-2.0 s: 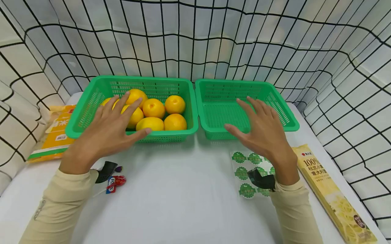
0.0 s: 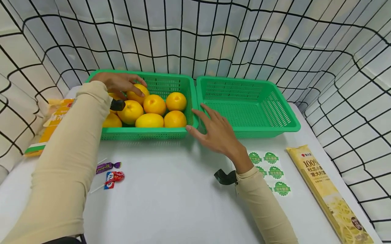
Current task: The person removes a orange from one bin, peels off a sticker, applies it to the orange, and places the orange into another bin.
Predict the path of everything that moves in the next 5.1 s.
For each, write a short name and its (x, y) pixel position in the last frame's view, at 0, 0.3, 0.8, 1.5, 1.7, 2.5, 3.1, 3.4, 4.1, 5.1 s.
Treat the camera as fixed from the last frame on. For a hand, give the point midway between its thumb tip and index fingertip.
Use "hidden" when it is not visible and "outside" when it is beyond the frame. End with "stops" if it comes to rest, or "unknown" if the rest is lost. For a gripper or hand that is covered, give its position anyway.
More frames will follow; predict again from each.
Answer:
orange: (139, 94) (138, 94) (136, 89) (166, 110) (177, 153) (184, 167) (186, 167) (185, 162) stops
round green sticker: (238, 157) (238, 157) (238, 157) (238, 157) (238, 157) (238, 157) (238, 157) (239, 160) (205, 159) (187, 157)
left hand: (139, 91) (140, 91) (136, 83) (157, 105) (169, 144) (178, 166) (178, 164) (176, 159) (177, 162) (173, 161)
right hand: (183, 119) (183, 119) (183, 119) (190, 118) (199, 115) (227, 151) (232, 156) (232, 155) (203, 153) (182, 157)

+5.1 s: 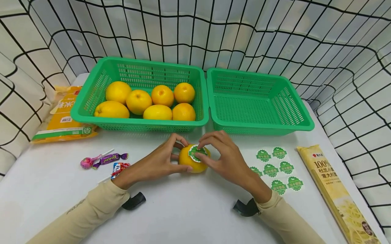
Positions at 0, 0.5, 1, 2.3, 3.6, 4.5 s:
orange: (194, 159) (194, 159) (191, 157) (193, 159) (195, 163) (247, 95)
round green sticker: (197, 153) (195, 153) (192, 151) (193, 153) (198, 160) (252, 88)
left hand: (182, 157) (181, 148) (181, 149) (186, 151) (183, 150) (212, 100)
right hand: (191, 152) (189, 153) (189, 154) (194, 153) (186, 161) (234, 93)

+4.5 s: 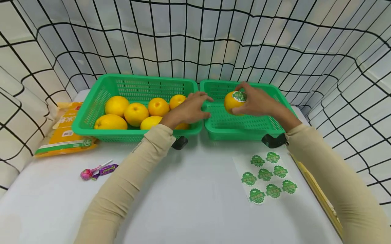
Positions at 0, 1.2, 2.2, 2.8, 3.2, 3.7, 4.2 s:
orange: (236, 102) (217, 103) stops
round green sticker: (239, 96) (218, 96) stops
left hand: (204, 108) (201, 111) (202, 110) (156, 108) (150, 111) unknown
right hand: (225, 101) (206, 100) (208, 100) (217, 107) (218, 117) (219, 117) unknown

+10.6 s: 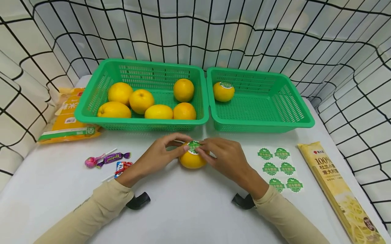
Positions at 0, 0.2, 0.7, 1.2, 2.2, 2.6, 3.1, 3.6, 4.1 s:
orange: (193, 155) (193, 155) (193, 156) (195, 157) (228, 153) (254, 130) (250, 95) (244, 96) (244, 94)
round green sticker: (194, 147) (194, 147) (193, 149) (197, 150) (232, 150) (260, 125) (254, 90) (244, 90) (244, 88)
left hand: (183, 145) (183, 144) (178, 144) (179, 149) (208, 124) (212, 98) unknown
right hand: (191, 150) (193, 149) (188, 146) (183, 150) (215, 152) (239, 129) (240, 95) (232, 94) (232, 92)

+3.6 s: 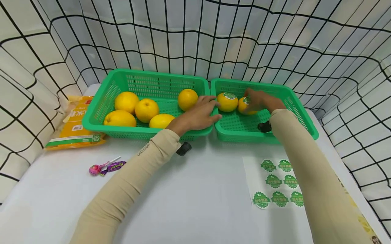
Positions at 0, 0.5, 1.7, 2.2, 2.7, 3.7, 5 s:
orange: (188, 100) (188, 100) (188, 100) (188, 100) (188, 100) (189, 101) (199, 120)
right hand: (236, 104) (236, 101) (238, 102) (236, 103) (238, 102) (211, 121) (226, 129)

